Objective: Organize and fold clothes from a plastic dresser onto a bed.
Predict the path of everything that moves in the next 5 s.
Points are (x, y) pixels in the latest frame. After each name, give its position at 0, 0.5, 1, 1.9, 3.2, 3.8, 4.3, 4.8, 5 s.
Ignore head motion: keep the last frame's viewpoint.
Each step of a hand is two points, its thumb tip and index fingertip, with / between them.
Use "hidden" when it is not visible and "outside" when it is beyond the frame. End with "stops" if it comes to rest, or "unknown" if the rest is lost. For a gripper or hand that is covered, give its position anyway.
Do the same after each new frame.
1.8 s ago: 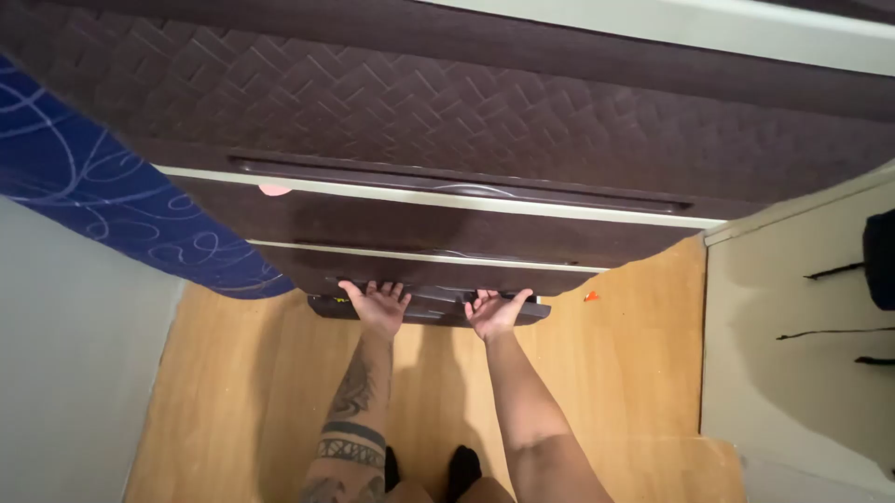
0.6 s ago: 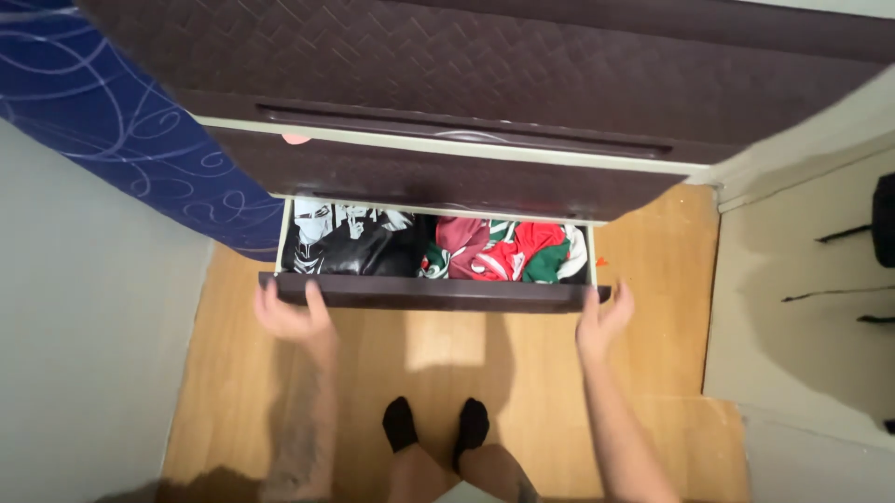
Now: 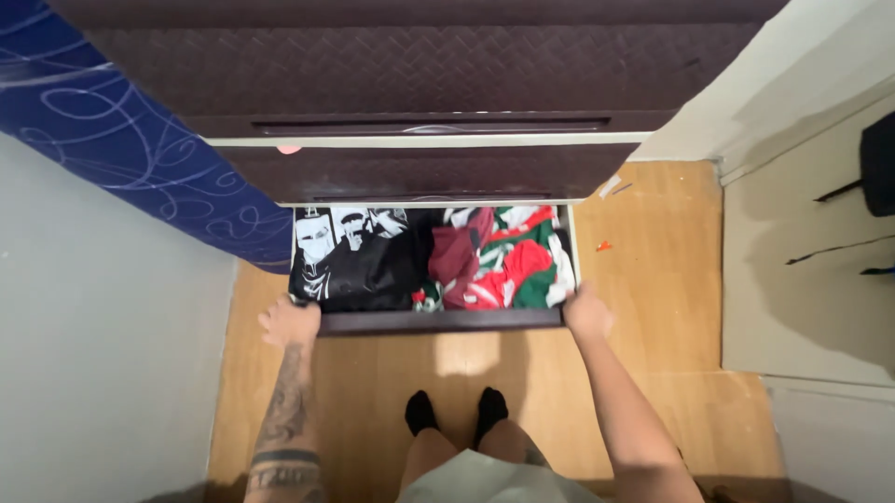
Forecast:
brown plastic dresser drawer: (434, 275) (431, 293) (437, 318) (399, 446) stops
black anime print shirt: (358, 257) (358, 257) (354, 315) outside outside outside outside outside outside
left hand: (312, 306)/(286, 298) (300, 337)/(281, 326) (337, 334)/(349, 327) outside outside outside outside outside outside
right hand: (568, 289)/(580, 292) (564, 318)/(576, 320) (528, 341)/(562, 319) (310, 414)/(298, 422) outside outside outside outside outside

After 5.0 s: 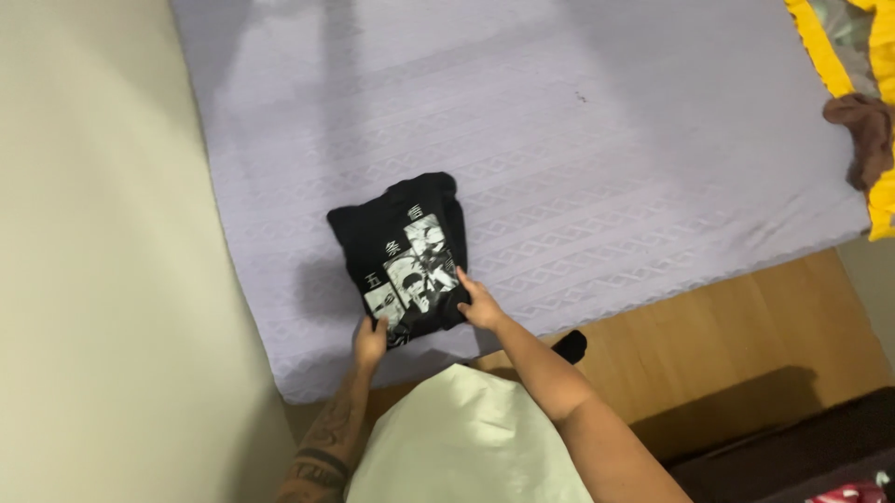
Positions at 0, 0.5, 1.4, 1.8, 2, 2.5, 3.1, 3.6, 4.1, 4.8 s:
black anime print shirt: (401, 258) (405, 271) hidden hidden hidden hidden (579, 323) stops
red white-striped shorts bunched with maroon garment: outside outside outside outside outside outside outside (790, 221) stops
left hand: (388, 312)/(380, 318) (434, 310)/(423, 275) outside outside outside outside outside (789, 259)/(755, 245) (796, 458)/(779, 448) outside
right hand: (457, 306)/(456, 263) (488, 321)/(502, 282) outside outside outside outside outside (811, 494)/(804, 477) outside outside

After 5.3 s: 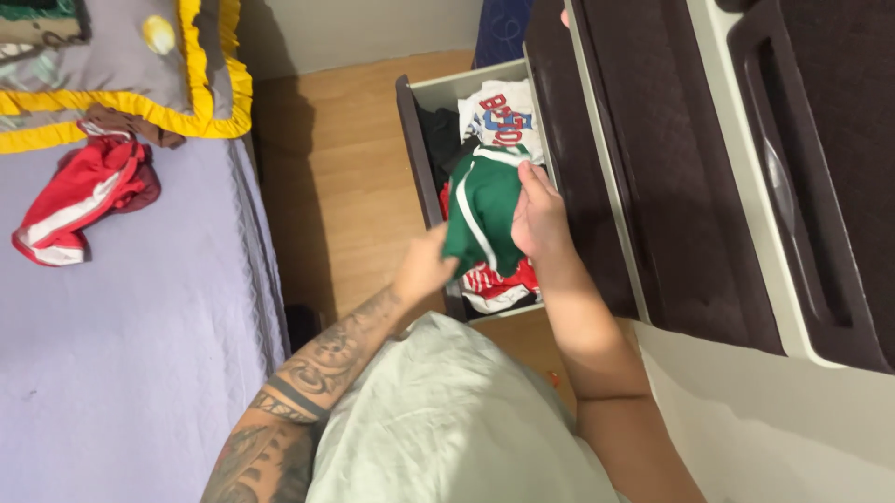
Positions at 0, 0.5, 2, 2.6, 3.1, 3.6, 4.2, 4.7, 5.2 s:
green jersey with white trim: (487, 210) (171, 164) (69, 165) (69, 165) (69, 165) hidden hidden hidden hidden
red and white jersey with script lettering: (496, 284) (496, 284) (471, 249) (433, 238) (109, 156) (32, 173) (26, 163) stops
black NY logo shirt: hidden hidden hidden hidden (427, 267) (427, 267) (427, 267) (430, 249) (378, 268)
left hand: (455, 257)/(451, 213) (93, 180)/(83, 146) (386, 261)/(388, 251) (422, 287)/(381, 210) outside (143, 189)/(35, 134) (362, 261)/(337, 212) (363, 274)/(349, 243) (354, 266)/(370, 270)
right hand: (528, 167)/(513, 158) (420, 196)/(404, 193) (498, 275)/(502, 267) (411, 242)/(405, 216) (286, 217)/(281, 205) (360, 216)/(357, 209) (463, 299)/(482, 266) (465, 296)/(483, 286) (419, 260)/(407, 245)

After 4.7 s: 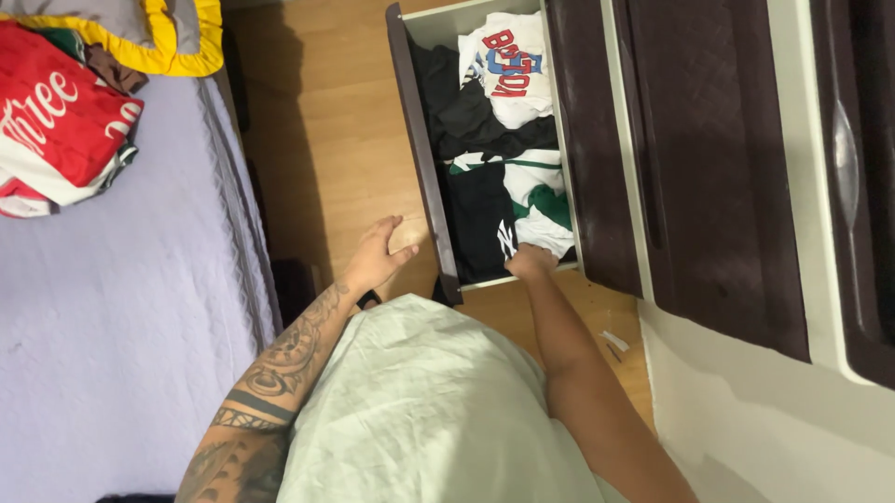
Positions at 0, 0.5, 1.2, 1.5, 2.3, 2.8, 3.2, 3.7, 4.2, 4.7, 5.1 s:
black NY logo shirt: (482, 221) (460, 256) (133, 475) outside outside outside outside outside stops
white jersey with green panels: (538, 200) (538, 200) (538, 200) (538, 200) (538, 200) (538, 200) (538, 200) (538, 200) (503, 223) (463, 245) (287, 241)
left hand: (415, 249)/(397, 214) (405, 240)/(417, 242) (104, 502)/(139, 446) outside outside outside outside (284, 389)/(241, 348) (408, 318)/(402, 283) (416, 343)/(394, 280) (186, 290)/(129, 247)
right hand: (505, 264)/(523, 254) (481, 237)/(466, 219) (228, 381)/(217, 355) (125, 493)/(113, 476) outside/(206, 488) (244, 480)/(226, 451) (233, 464)/(221, 429) (355, 334)/(359, 295) (544, 244)/(530, 211) (477, 275)/(476, 249) (257, 326)/(252, 250)

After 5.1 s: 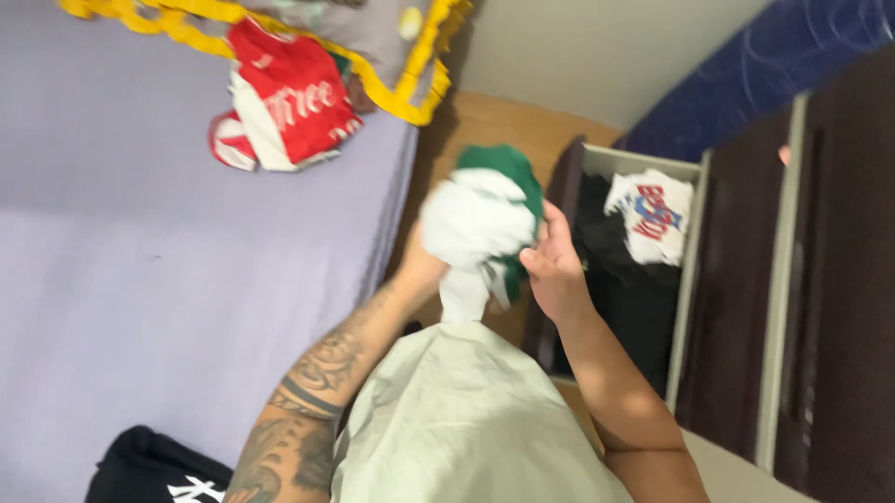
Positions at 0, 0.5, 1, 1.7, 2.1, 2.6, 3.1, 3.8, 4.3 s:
white jersey with green panels: (480, 224) (193, 14) (235, 134) (235, 134) (235, 134) (235, 134) hidden hidden hidden
black shirt with red rose graphic: (608, 240) (608, 240) (608, 240) (608, 240) (656, 250) (550, 263) (336, 103) (281, 126) (281, 126)
left hand: (431, 218)/(418, 171) (278, 63)/(201, 20) (481, 244)/(475, 224) (524, 283)/(518, 269) (565, 298)/(553, 268) (578, 242)/(580, 224) (281, 65)/(291, 44) (444, 221)/(426, 199) (537, 271)/(532, 257)
right hand: (521, 256)/(534, 204) (517, 262)/(525, 238) (582, 299)/(598, 290) (615, 288)/(633, 265) (678, 259)/(678, 256) (591, 291)/(574, 299) (563, 264)/(539, 260) (585, 295)/(588, 291) (633, 346)/(675, 362)

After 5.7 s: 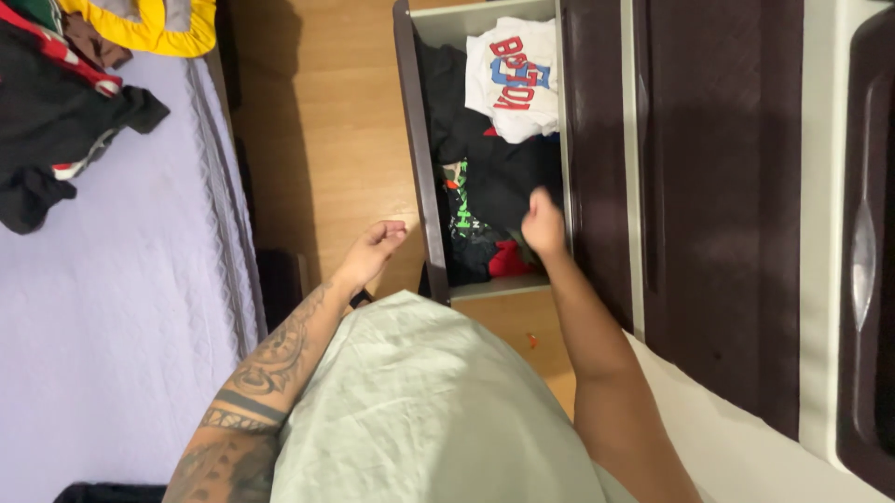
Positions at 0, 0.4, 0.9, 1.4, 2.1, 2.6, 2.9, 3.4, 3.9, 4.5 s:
plain black folded garment: (510, 189) (352, 179) (3, 337) outside (19, 450) outside outside outside outside outside
left hand: (401, 234)/(405, 228) (386, 221)/(419, 208) (71, 328)/(103, 298) outside (114, 459)/(127, 450) (37, 450)/(53, 433) outside outside outside/(18, 500) outside
right hand: (536, 206)/(534, 203) (396, 201)/(392, 184) (173, 341)/(164, 330) (134, 382)/(136, 397) (74, 385)/(63, 318) (62, 383)/(75, 366) outside outside outside outside

